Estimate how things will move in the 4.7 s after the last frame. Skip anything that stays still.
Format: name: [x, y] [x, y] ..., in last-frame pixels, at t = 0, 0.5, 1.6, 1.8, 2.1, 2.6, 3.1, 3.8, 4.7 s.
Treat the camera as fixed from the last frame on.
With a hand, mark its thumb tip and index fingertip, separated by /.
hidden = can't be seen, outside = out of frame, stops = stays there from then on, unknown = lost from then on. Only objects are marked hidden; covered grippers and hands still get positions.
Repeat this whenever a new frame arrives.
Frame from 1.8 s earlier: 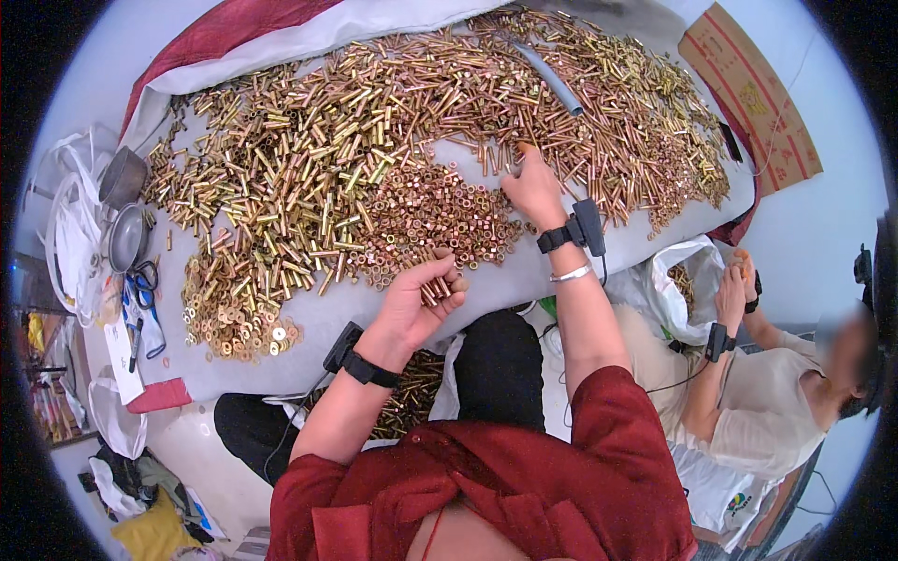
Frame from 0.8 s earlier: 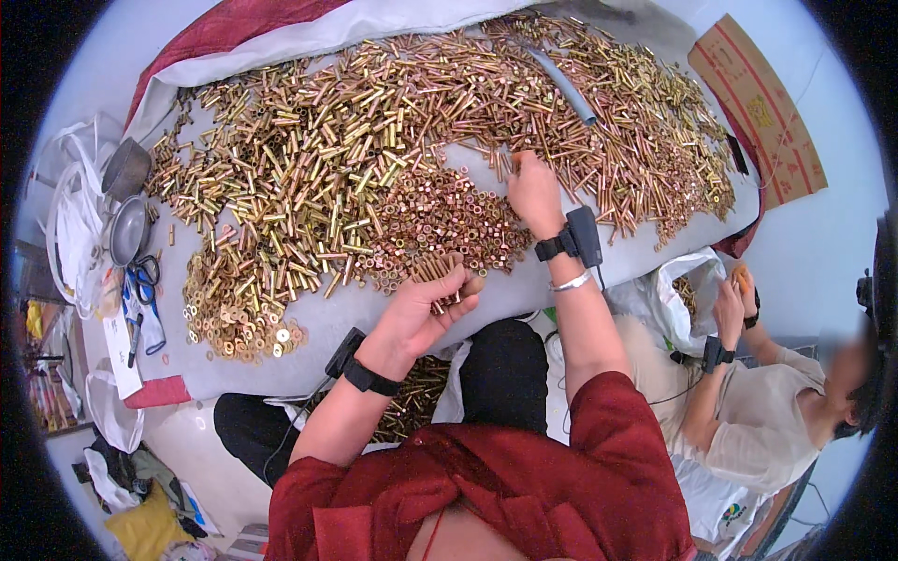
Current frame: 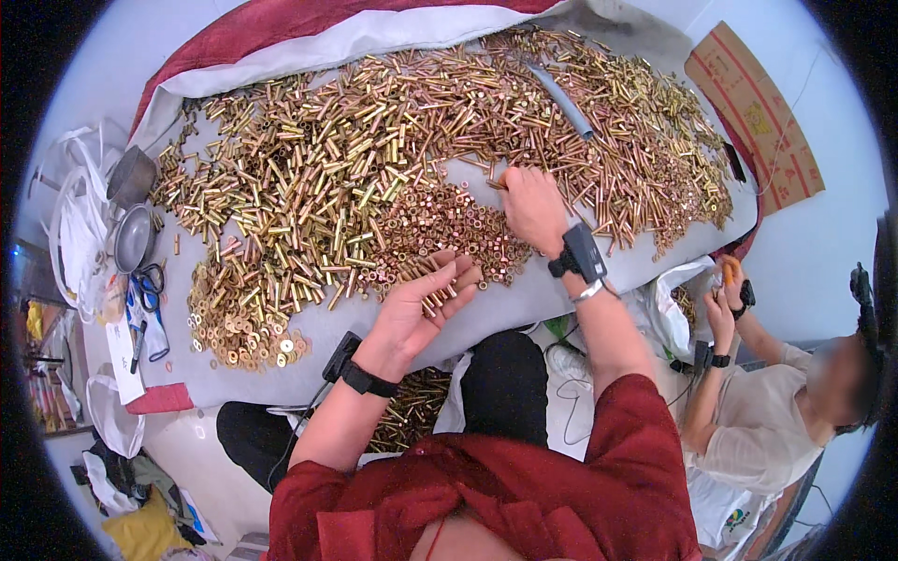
bunch of copper-colored bolts: [436, 288] [427, 285] [412, 320] [416, 320] [411, 319] [415, 318] [421, 296] [420, 284] [412, 311]
left hand: [447, 265]/[454, 255] [421, 253]/[436, 250] [416, 287]/[426, 292] [420, 287]/[427, 297] [416, 287]/[421, 295] [422, 287]/[424, 301] [421, 262]/[443, 260] [430, 275]/[441, 260] [410, 283]/[417, 277]
right hand: [503, 195]/[506, 184] [449, 238]/[446, 223] [472, 151]/[474, 142] [474, 159]/[475, 152] [474, 174]/[471, 165] [461, 175]/[461, 174] [468, 194]/[471, 181] [489, 177]/[501, 171] [490, 190]/[499, 183]

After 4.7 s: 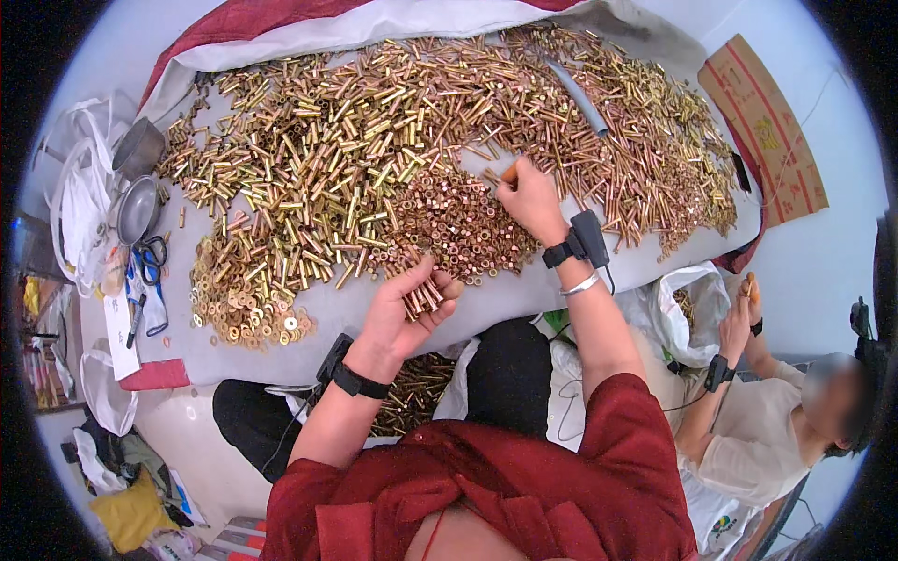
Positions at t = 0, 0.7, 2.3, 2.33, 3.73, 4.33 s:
bunch of copper-colored bolts: [422, 295] [407, 301] [387, 428] [396, 423] [396, 467] hidden
left hand: [423, 266]/[430, 261] [406, 270]/[416, 259] [395, 428]/[395, 406] [394, 420]/[394, 400] [410, 469]/[413, 461] [380, 401]/[395, 393]
right hand: [505, 181]/[514, 176] [428, 274]/[441, 260] [387, 435]/[381, 421] [391, 437]/[384, 418] [408, 471]/[364, 447] [349, 456]/[337, 403]

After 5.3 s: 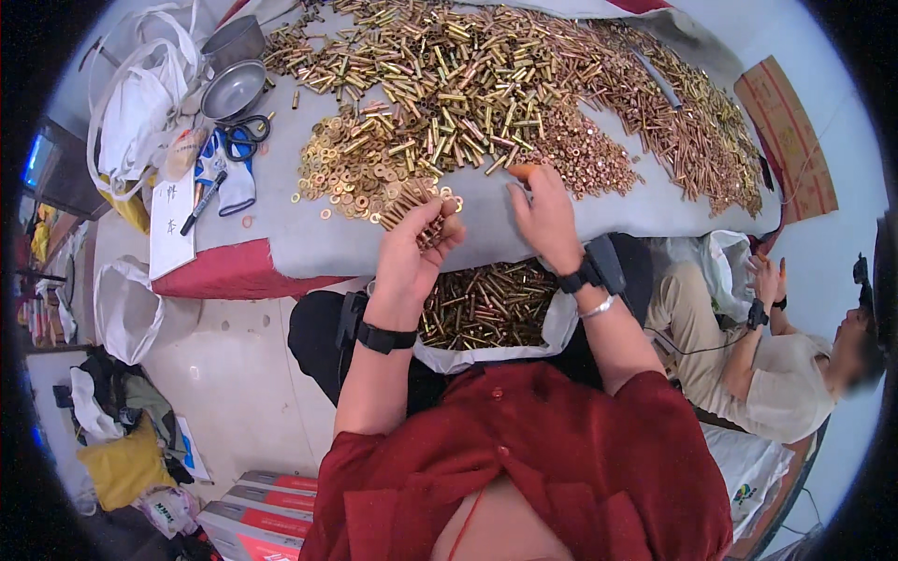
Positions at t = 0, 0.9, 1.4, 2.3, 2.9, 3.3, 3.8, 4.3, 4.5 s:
bunch of copper-colored bolts: [417, 217] [436, 230] [443, 235] [409, 210] [432, 209] [452, 216] [454, 215] stops
brass sleeve anchor bolt: hidden hidden [481, 224] [474, 205] [471, 196] [483, 210] [487, 208] [487, 207] [495, 214]
left hand: [432, 204]/[441, 202] [466, 228]/[461, 223] [475, 240]/[467, 237] [428, 196]/[429, 197] [464, 205]/[459, 203] [482, 215]/[479, 213] [486, 215]/[478, 211] [483, 214]/[477, 215] [491, 221]/[482, 220]
right hand: [518, 189]/[519, 175] [505, 204]/[501, 185] [497, 208]/[491, 190] [494, 195]/[495, 182] [482, 188]/[490, 182] [496, 211]/[495, 203] [533, 181]/[544, 176] [514, 194]/[520, 188] [508, 206]/[508, 194]

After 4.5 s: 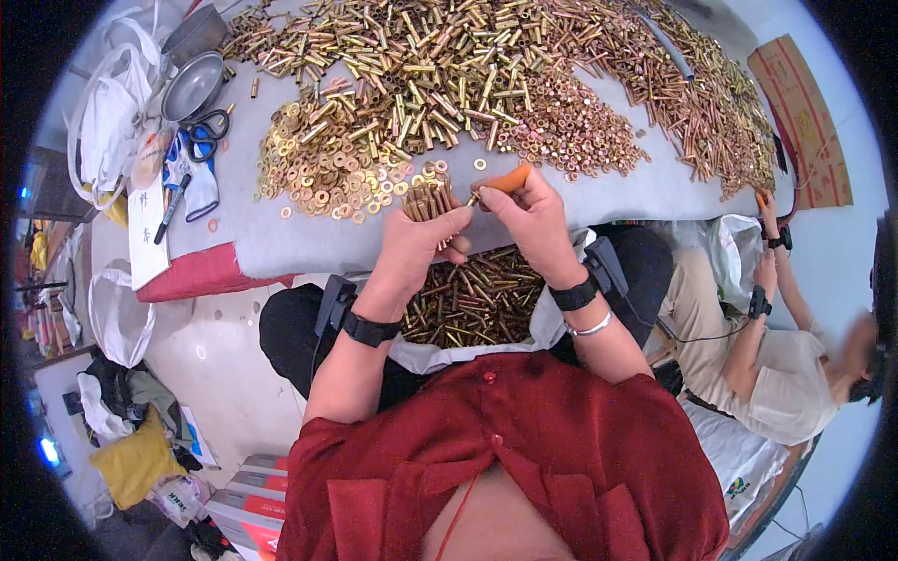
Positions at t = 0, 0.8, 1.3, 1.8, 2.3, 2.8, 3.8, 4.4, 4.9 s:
brass sleeve anchor bolt: [471, 202] [473, 211] [473, 209] [475, 217] [478, 220] [480, 226] [481, 225] [480, 209] [463, 202]
left hand: [466, 211]/[458, 209] [463, 217]/[461, 214] [470, 220]/[462, 218] [469, 226]/[463, 223] [473, 231]/[462, 224] [475, 234]/[467, 230] [473, 234]/[470, 230] [474, 220]/[468, 219] [453, 212]/[452, 209]
right hand: [486, 192]/[487, 179] [486, 213]/[472, 196] [487, 210]/[478, 196] [491, 215]/[483, 189] [495, 219]/[480, 192] [498, 224]/[483, 205] [494, 226]/[488, 212] [499, 187]/[489, 187] [546, 185]/[482, 183]

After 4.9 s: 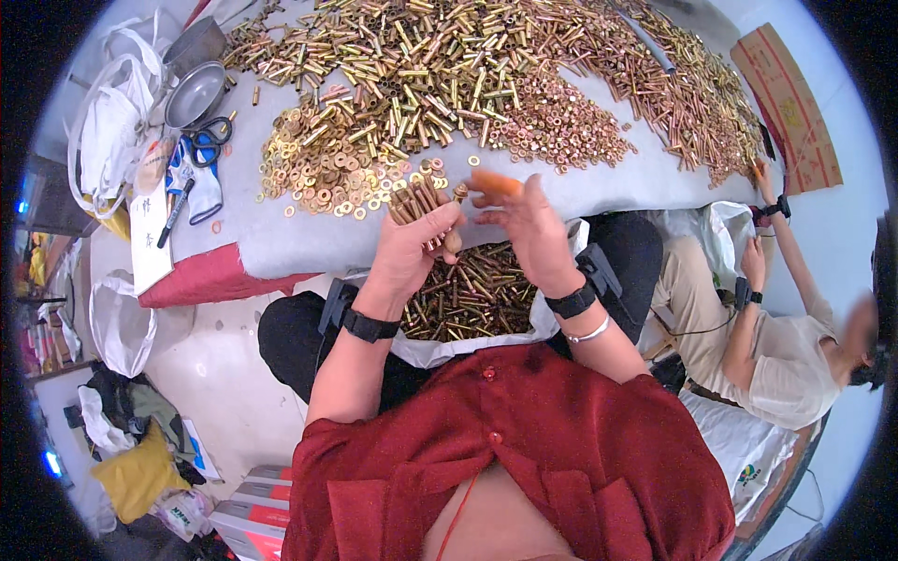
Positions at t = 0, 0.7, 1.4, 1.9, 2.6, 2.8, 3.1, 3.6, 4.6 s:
bunch of copper-colored bolts: [420, 208] [437, 221] [436, 225] [427, 214] [417, 208] [419, 207] [423, 212] [423, 213] [431, 215]
brass sleeve anchor bolt: hidden hidden [466, 214] [478, 158] [464, 180] [459, 187] [452, 199] [457, 199] [467, 209]
left hand: [450, 205]/[449, 203] [465, 228]/[462, 226] [466, 232]/[465, 229] [455, 208]/[456, 208] [443, 201]/[445, 197] [445, 203]/[450, 196] [450, 207]/[453, 203] [455, 208]/[454, 205] [464, 215]/[453, 210]
right hand: [537, 175]/[476, 177] [476, 143]/[497, 132] [497, 209]/[475, 196] [489, 173]/[495, 164] [471, 153]/[483, 147] [473, 151]/[480, 146] [463, 189]/[465, 180] [491, 206]/[488, 188] [482, 201]/[472, 191]

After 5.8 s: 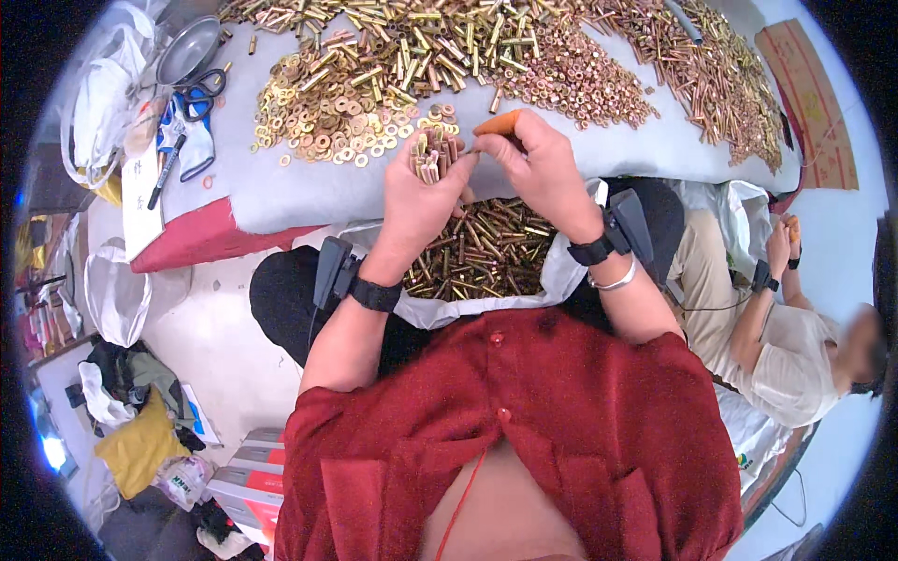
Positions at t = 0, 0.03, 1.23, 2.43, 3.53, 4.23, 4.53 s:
bunch of copper-colored bolts: [435, 156] [435, 155] [435, 147] [425, 158] [462, 214] [429, 166] [438, 170]
brass sleeve: [495, 101] [495, 101] [495, 101] [495, 101] [495, 101] [491, 116] [481, 137]
left hand: [474, 159]/[458, 148] [473, 158]/[458, 148] [476, 149]/[466, 150] [461, 157]/[457, 155] [480, 198]/[493, 186] [448, 151]/[453, 146] [471, 166]/[471, 164]
right hand: [485, 144]/[484, 135] [484, 143]/[483, 134] [485, 130]/[491, 128] [558, 120]/[514, 146] [461, 238]/[434, 184] [487, 129]/[493, 108] [487, 140]/[485, 123]

